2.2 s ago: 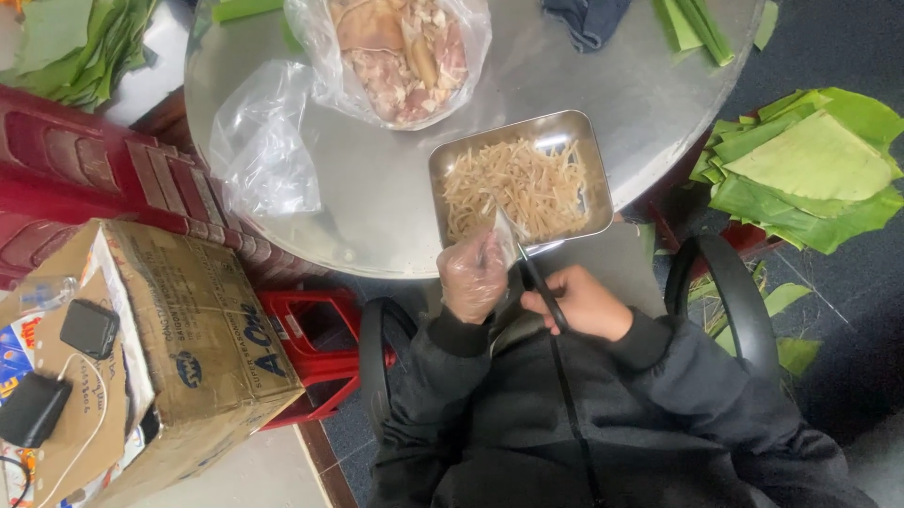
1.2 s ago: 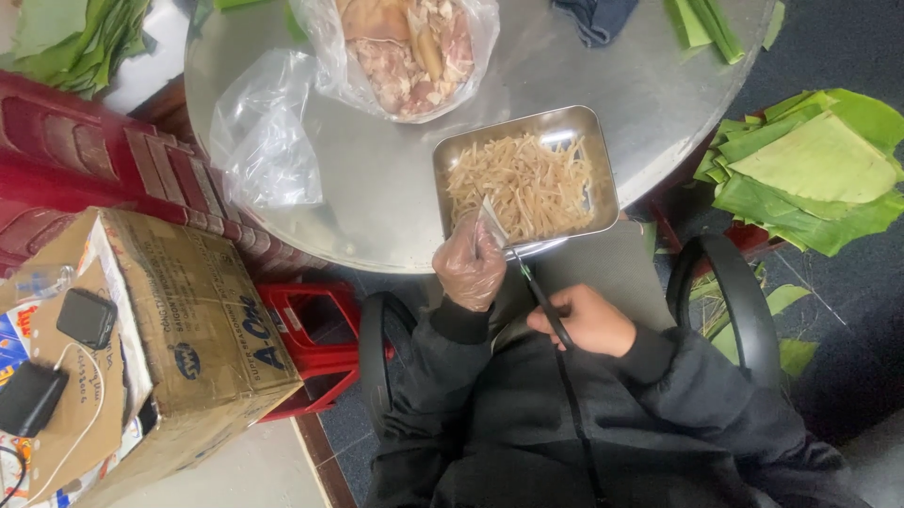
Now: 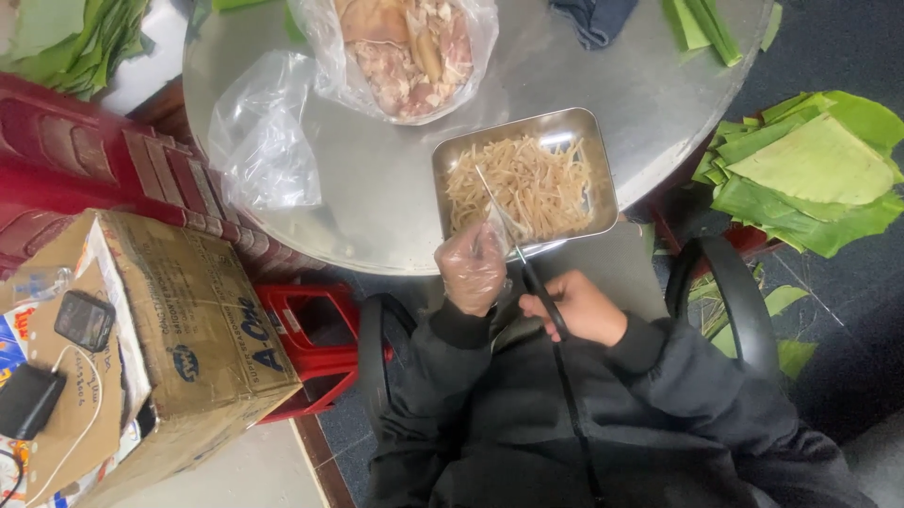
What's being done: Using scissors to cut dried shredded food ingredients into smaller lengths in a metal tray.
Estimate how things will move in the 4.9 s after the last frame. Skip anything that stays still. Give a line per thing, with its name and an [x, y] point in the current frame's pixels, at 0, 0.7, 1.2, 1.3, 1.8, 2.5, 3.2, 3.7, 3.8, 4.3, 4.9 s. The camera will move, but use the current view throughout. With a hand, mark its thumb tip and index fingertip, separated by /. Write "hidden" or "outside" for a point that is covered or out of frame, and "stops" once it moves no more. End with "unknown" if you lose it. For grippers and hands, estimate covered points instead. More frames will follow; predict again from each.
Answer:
translucent piece of pork skin: [499, 230] [483, 218] [491, 219] [492, 219] [492, 218] [507, 232] [486, 224] [489, 220] [489, 220] [496, 219] [483, 216]
left hand: [486, 227]/[496, 233] [473, 222]/[481, 221] [477, 222]/[491, 227] [479, 220]/[490, 225] [480, 220]/[486, 220] [501, 229]/[504, 232] [477, 227]/[480, 218] [477, 221]/[486, 221] [481, 218]/[490, 220] [496, 223]/[502, 229] [475, 212]/[482, 219]
right hand: [516, 303]/[533, 321] [524, 322]/[535, 332] [520, 320]/[532, 329] [520, 318]/[533, 327] [522, 316]/[545, 334] [520, 296]/[539, 313] [519, 323]/[534, 330] [519, 315]/[543, 334] [517, 311]/[539, 328] [514, 301]/[532, 317] [521, 320]/[532, 325]

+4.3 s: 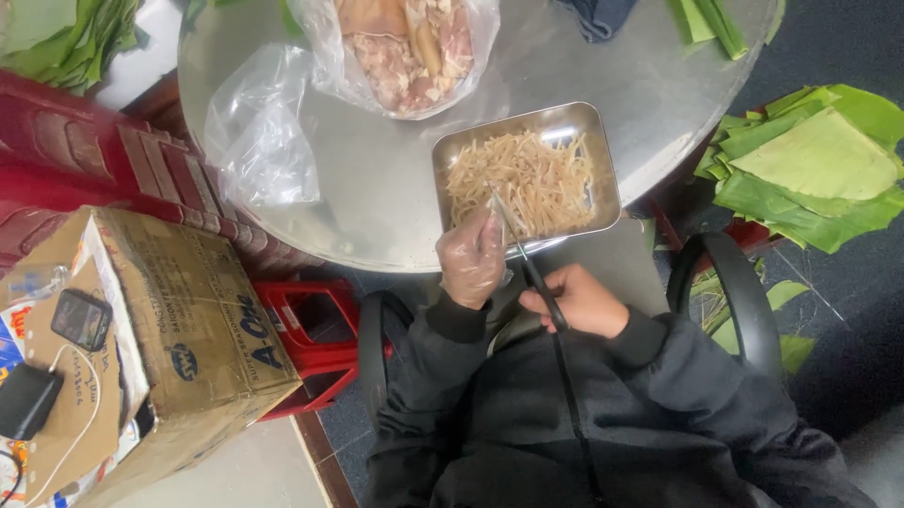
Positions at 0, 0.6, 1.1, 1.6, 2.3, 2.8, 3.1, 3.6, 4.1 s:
black-handled scissors: [524, 255] [528, 269] [527, 268] [526, 269] [529, 255] [528, 277] [534, 266] stops
translucent piece of pork skin: [497, 216] [485, 213] [488, 222] [490, 222] [507, 234] [485, 222] [492, 225] [484, 215] [495, 222]
left hand: [497, 220]/[504, 227] [477, 209]/[483, 216] [475, 213]/[488, 226] [474, 215]/[482, 233] [504, 229]/[506, 251] [474, 213]/[481, 216] [486, 218]/[495, 222] [501, 220]/[474, 174] [503, 237]/[504, 213]
right hand: [515, 299]/[533, 315] [522, 319]/[534, 323] [522, 317]/[537, 324] [522, 318]/[541, 329] [521, 306]/[537, 314] [522, 331]/[537, 332] [528, 315]/[541, 324] [527, 316]/[540, 318] [528, 306]/[543, 313]

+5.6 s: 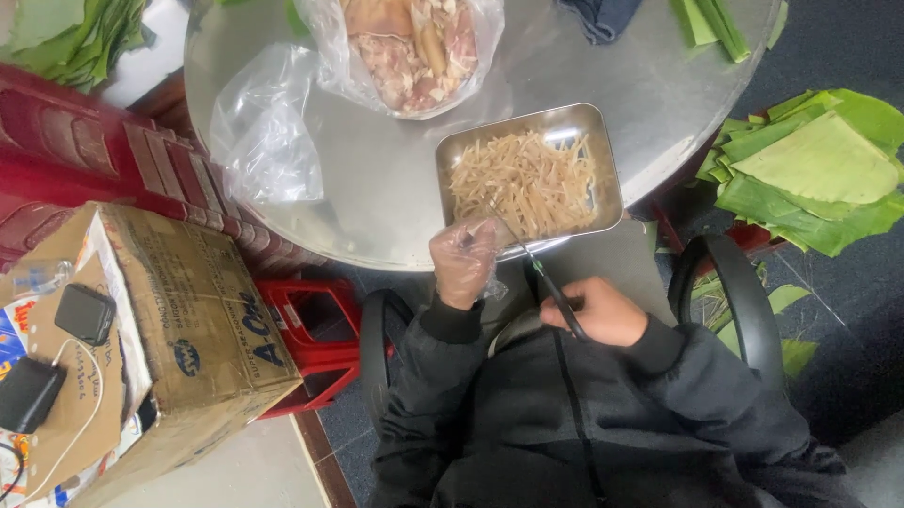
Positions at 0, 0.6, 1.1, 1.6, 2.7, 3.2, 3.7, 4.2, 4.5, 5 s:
left hand: [495, 217]/[501, 229] [493, 220]/[500, 232] [483, 214]/[488, 230] [495, 214]/[495, 244] [495, 215]/[499, 236] [488, 216]/[494, 230] [495, 217]/[494, 243] [496, 219]/[488, 247] [497, 209]/[498, 240] [480, 209]/[486, 232]

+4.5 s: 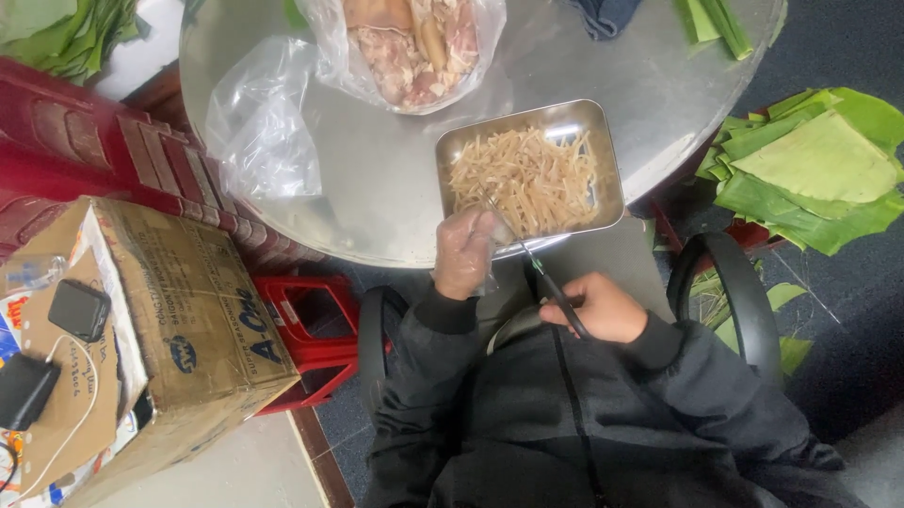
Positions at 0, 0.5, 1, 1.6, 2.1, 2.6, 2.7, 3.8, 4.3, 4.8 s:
left hand: [499, 206]/[500, 238] [482, 206]/[487, 230] [502, 215]/[503, 232] [498, 208]/[501, 238] [488, 196]/[500, 219] [481, 201]/[486, 216] [489, 204]/[494, 218] [500, 226]/[504, 225] [479, 231]/[479, 226] [480, 222]/[483, 222]
right hand: [535, 314]/[554, 323] [539, 315]/[557, 328] [544, 323]/[555, 326] [544, 320]/[564, 329] [536, 313]/[563, 329] [538, 316]/[564, 333] [540, 315]/[564, 330] [564, 325]/[568, 328] stops

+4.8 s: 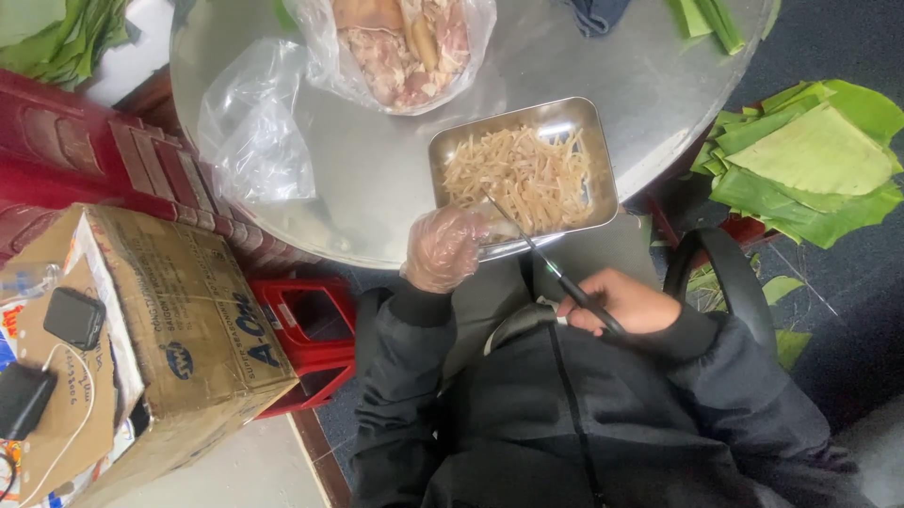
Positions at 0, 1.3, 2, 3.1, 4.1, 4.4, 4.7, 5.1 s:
black-handled scissors: [551, 267] [550, 260] [550, 263] [538, 248] [563, 262] stops
left hand: [474, 222]/[478, 223] [495, 205]/[498, 217] [499, 209]/[504, 223] [503, 208]/[505, 224] [490, 217]/[499, 219] [498, 219]/[502, 232] [499, 203]/[502, 224] [498, 194]/[502, 230]
right hand: [565, 325]/[571, 326] [552, 313]/[573, 319] [552, 317]/[581, 325] [541, 301]/[569, 313] [575, 322]/[590, 320] [565, 320]/[588, 317] [560, 318]/[591, 323] [561, 317]/[591, 328]

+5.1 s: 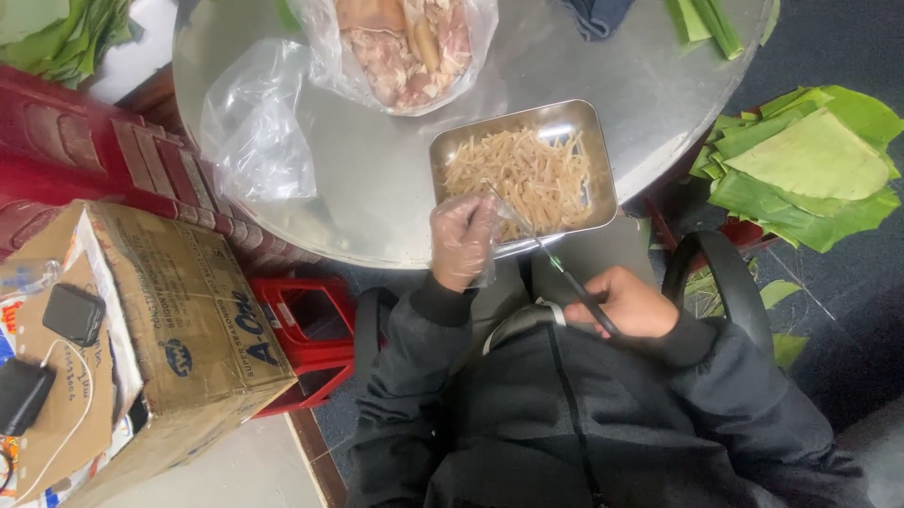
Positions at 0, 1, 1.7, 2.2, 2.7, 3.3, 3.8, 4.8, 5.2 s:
black-handled scissors: [555, 262] [546, 255] [544, 253] [539, 255] [538, 253] [541, 275] [539, 275] [536, 259] [534, 253]
translucent piece of pork skin: [503, 209] [506, 204] [507, 204] [507, 204] [501, 201] [474, 200] [480, 211] [492, 215] [493, 202]
left hand: [498, 194]/[502, 229] [504, 184]/[501, 221] [504, 187]/[507, 211] [497, 191]/[500, 215] [494, 190]/[497, 211] [458, 191]/[466, 198] [470, 204]/[477, 205] [480, 209]/[490, 217] [485, 195]/[492, 206]
right hand: [560, 317]/[590, 328] [549, 310]/[573, 321] [536, 300]/[557, 315] [533, 300]/[558, 317] [533, 299]/[552, 318] [558, 327]/[559, 331] [555, 334]/[552, 329] [535, 313]/[562, 319] [531, 302]/[557, 319]

